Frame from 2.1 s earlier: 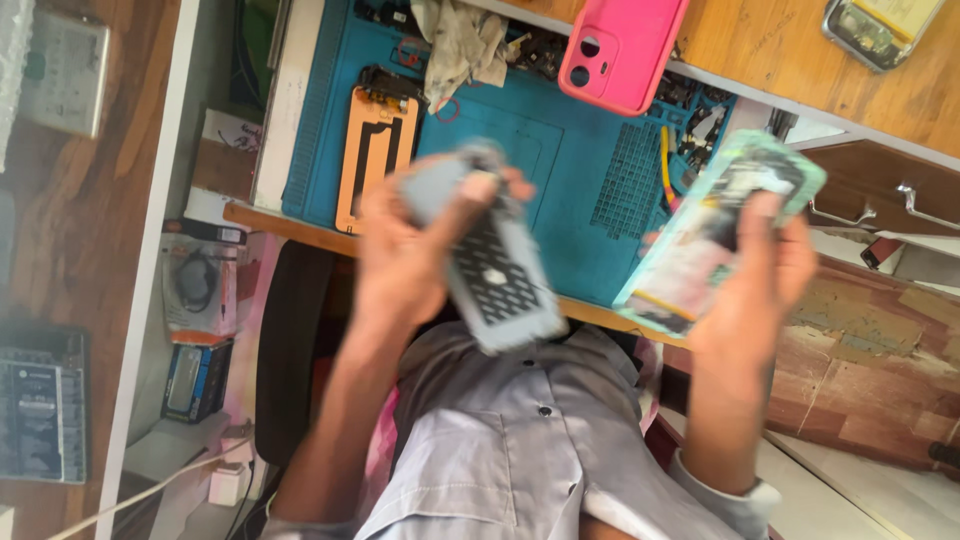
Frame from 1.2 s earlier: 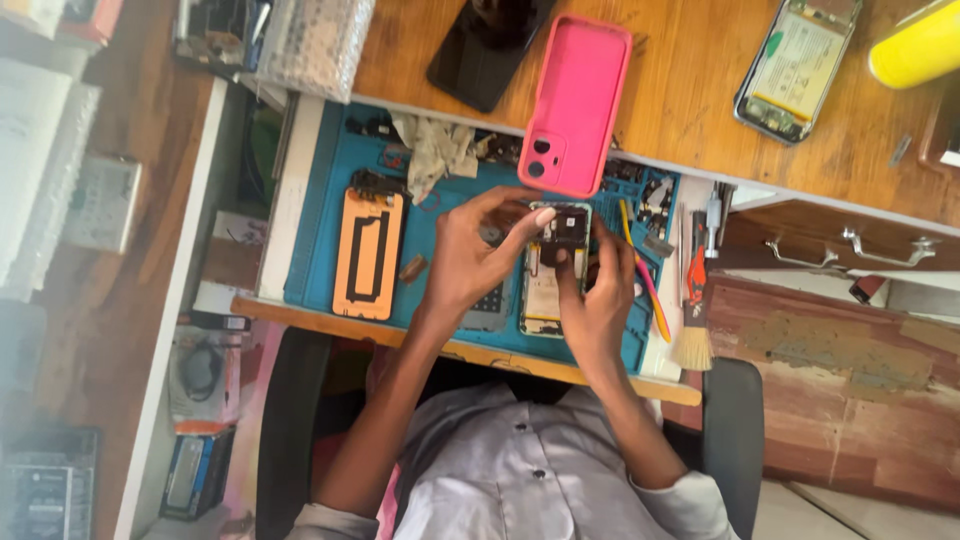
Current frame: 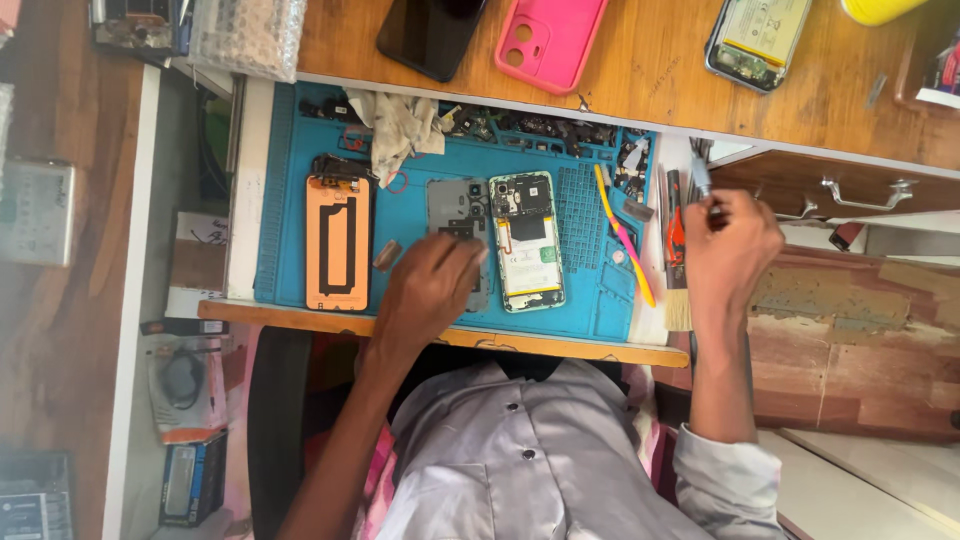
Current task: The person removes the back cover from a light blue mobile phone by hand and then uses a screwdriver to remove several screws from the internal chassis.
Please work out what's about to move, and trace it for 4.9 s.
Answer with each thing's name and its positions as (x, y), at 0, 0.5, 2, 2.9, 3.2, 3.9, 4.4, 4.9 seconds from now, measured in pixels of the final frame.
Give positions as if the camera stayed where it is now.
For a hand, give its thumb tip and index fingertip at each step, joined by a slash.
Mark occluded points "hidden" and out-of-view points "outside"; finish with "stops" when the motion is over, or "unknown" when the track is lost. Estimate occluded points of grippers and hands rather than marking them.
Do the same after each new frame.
silver precision screwdriver: (702, 183) (691, 263) (584, 209) (606, 200) (614, 197) (567, 210) (555, 224) (549, 233)
left hand: (485, 262)/(480, 246) (497, 324)/(484, 334) (515, 282)/(510, 265) (502, 288)/(515, 270) (504, 288)/(516, 270) (501, 291)/(515, 273) stops
right hand: (705, 207)/(712, 200) (729, 225)/(721, 208) (559, 245)/(562, 226) (663, 200)/(669, 214) (620, 202)/(652, 158) (575, 220)/(602, 180) (560, 231)/(575, 211) (575, 233)/(572, 218)

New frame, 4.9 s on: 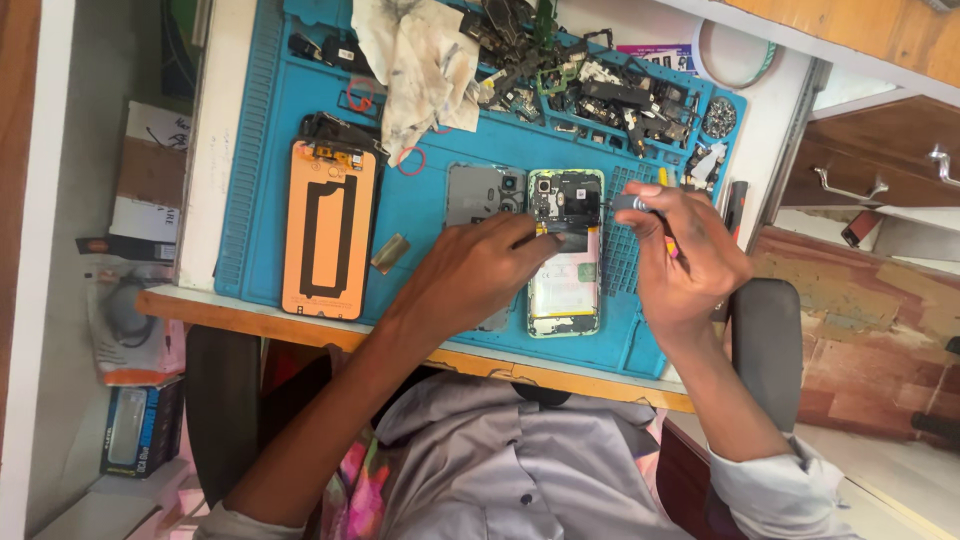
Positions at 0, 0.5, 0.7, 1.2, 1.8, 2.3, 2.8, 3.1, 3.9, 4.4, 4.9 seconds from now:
silver precision screwdriver: (634, 204) (640, 201) (647, 197) (641, 200) (643, 196) (646, 203) (638, 208) (678, 188) (638, 216) (629, 222) (615, 224)
left hand: (532, 264)/(548, 249) (530, 265)/(548, 249) (533, 262)/(549, 247) (532, 261)/(548, 246) (531, 254)/(543, 243) (554, 255)/(548, 220) (553, 257)/(544, 244) (497, 237)/(487, 231) (488, 237)/(463, 231) (493, 232)/(468, 233) (494, 237)/(466, 240)
right hand: (643, 201)/(651, 182) (671, 204)/(663, 163) (697, 208)/(688, 147) (672, 201)/(677, 155) (686, 198)/(688, 145) (639, 214)/(713, 155) (634, 225)/(701, 153) (664, 197)/(728, 141) (617, 216)/(648, 198) (639, 224)/(642, 208) (647, 227)/(629, 209)

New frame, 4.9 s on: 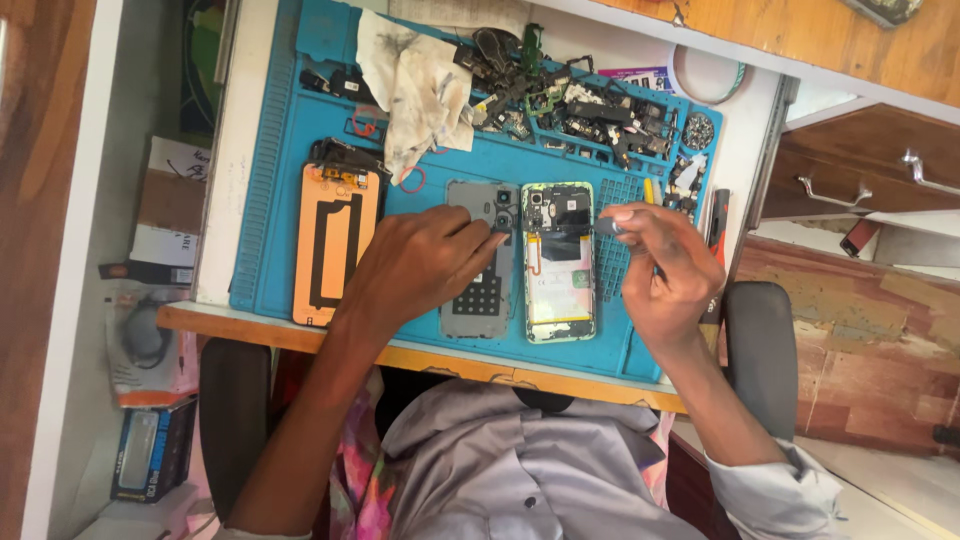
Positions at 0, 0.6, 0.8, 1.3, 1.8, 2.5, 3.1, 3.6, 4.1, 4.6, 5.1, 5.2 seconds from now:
silver precision screwdriver: (610, 226) (623, 227) (617, 229) (614, 229) (616, 226) (643, 210) (621, 202) (584, 218) (575, 225) (561, 219) (564, 225) (564, 227)
left hand: (497, 242)/(471, 247) (496, 240)/(467, 247) (495, 241)/(468, 248) (498, 242)/(471, 247) (514, 253)/(490, 253) (509, 276)/(478, 269) (507, 260)/(508, 241) (501, 255)/(502, 237) (500, 251)/(503, 232) stops
right hand: (641, 229)/(622, 210) (639, 228)/(643, 198) (650, 228)/(634, 194) (641, 229)/(623, 198) (604, 233)/(634, 188) (619, 224)/(698, 160) (597, 215)/(663, 149) (566, 230)/(593, 189) (603, 242)/(580, 197) (592, 239)/(575, 210) (573, 236)/(573, 213) (570, 242)/(569, 220)

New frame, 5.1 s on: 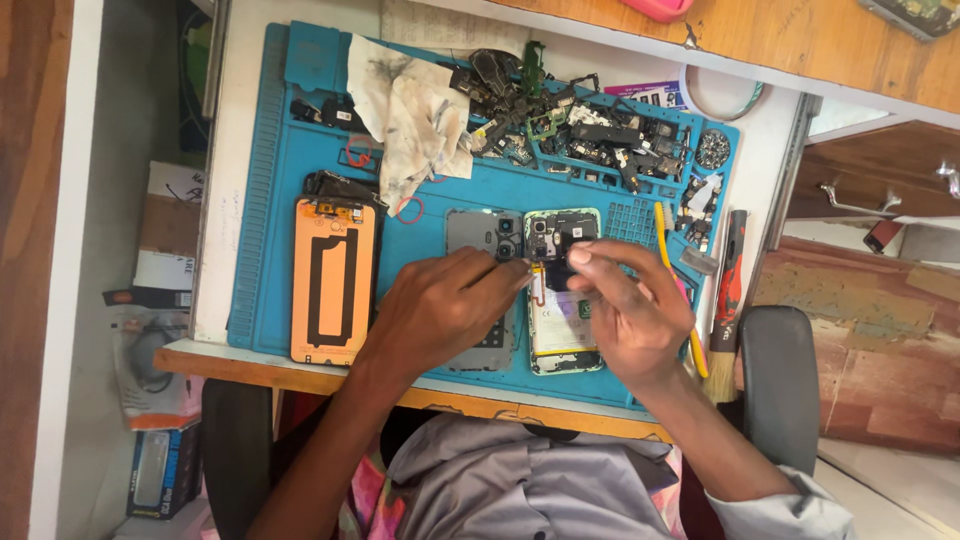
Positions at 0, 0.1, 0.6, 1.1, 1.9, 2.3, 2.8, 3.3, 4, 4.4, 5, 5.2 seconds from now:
silver precision screwdriver: (574, 258) (574, 259) (615, 246) hidden hidden hidden (608, 239) (602, 253) (608, 246) (616, 250) (578, 240) (557, 250)
left hand: (517, 286)/(518, 270) (517, 285)/(518, 269) (519, 283)/(523, 269) (555, 273)/(595, 242) (560, 270)/(590, 251) (573, 259)/(577, 229) (574, 310)/(593, 258) (551, 310)/(551, 280) (534, 299)/(552, 279) (533, 283)/(540, 261) (493, 298)/(479, 288) (492, 299)/(471, 289)
right hand: (584, 266)/(584, 250) (581, 272)/(580, 257) (646, 247)/(626, 213) (591, 298)/(580, 240) (583, 301)/(570, 238) (590, 294)/(579, 224) (606, 261)/(614, 203) (620, 254)/(619, 213) (635, 252)/(632, 206) (608, 264)/(671, 199) (581, 247)/(607, 193) (564, 257)/(565, 219)

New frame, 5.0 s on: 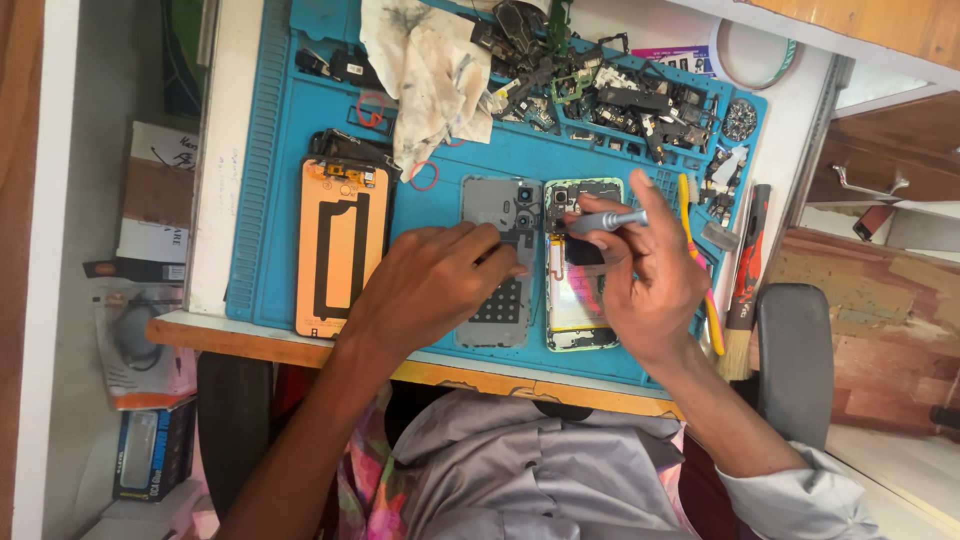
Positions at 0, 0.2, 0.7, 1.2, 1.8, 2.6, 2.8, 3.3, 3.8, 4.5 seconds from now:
silver precision screwdriver: (603, 222) (582, 232) (565, 239) (579, 248) (587, 241) (596, 233) (603, 231) (600, 236) (602, 229) (647, 193)
left hand: (510, 280)/(495, 268) (508, 281)/(486, 270) (472, 253)/(485, 232) (570, 266)/(585, 222) (585, 264)/(571, 242) (564, 259)/(545, 251) (567, 268)/(543, 256) (566, 265)/(549, 239) (567, 265)/(551, 227) (541, 255)/(524, 250)
right hand: (604, 229)/(640, 173) (586, 239)/(594, 200) (604, 251)/(575, 230) (601, 288)/(575, 211) (595, 304)/(575, 230) (611, 231)/(607, 200) (631, 220)/(615, 184) (641, 221)/(610, 186) (635, 221)/(616, 185) (637, 201)/(711, 141)

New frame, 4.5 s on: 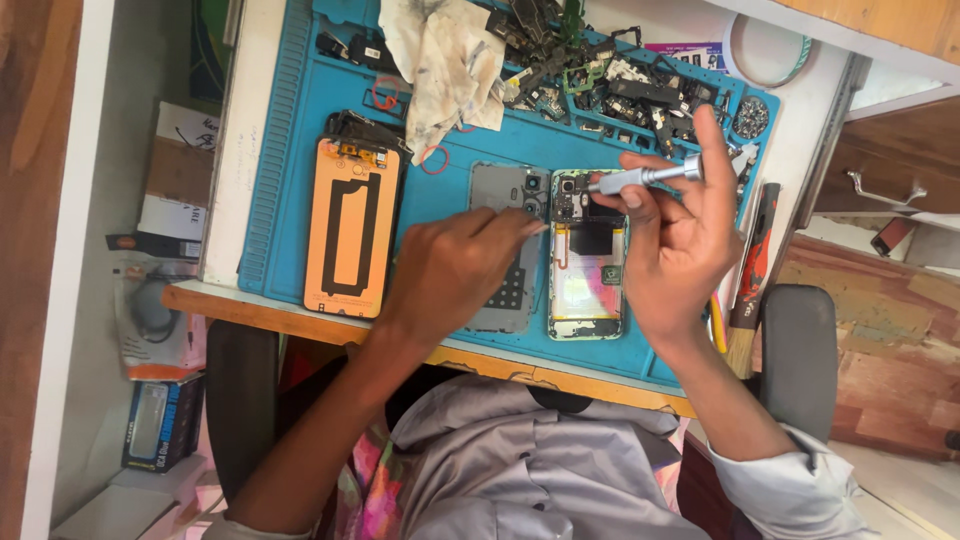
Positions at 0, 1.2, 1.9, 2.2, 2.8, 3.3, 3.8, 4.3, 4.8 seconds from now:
silver precision screwdriver: (642, 177) (578, 184) (570, 194) (584, 179) (579, 188) (580, 183) (599, 181) (623, 158) (613, 165)
left hand: (537, 237)/(520, 232) (489, 251)/(503, 233) (495, 252)/(508, 238) (493, 250)/(509, 230) (491, 244)/(507, 224) (490, 239)/(506, 222) (522, 237)/(509, 230) (515, 251)/(486, 253) (518, 256)/(486, 255)
right hand: (632, 185)/(706, 126) (580, 193)/(582, 134) (608, 197)/(562, 146) (619, 171)/(589, 116) (604, 173)/(584, 131) (603, 179)/(584, 130) (608, 187)/(651, 108) (638, 160)/(655, 92) (634, 169)/(634, 103)

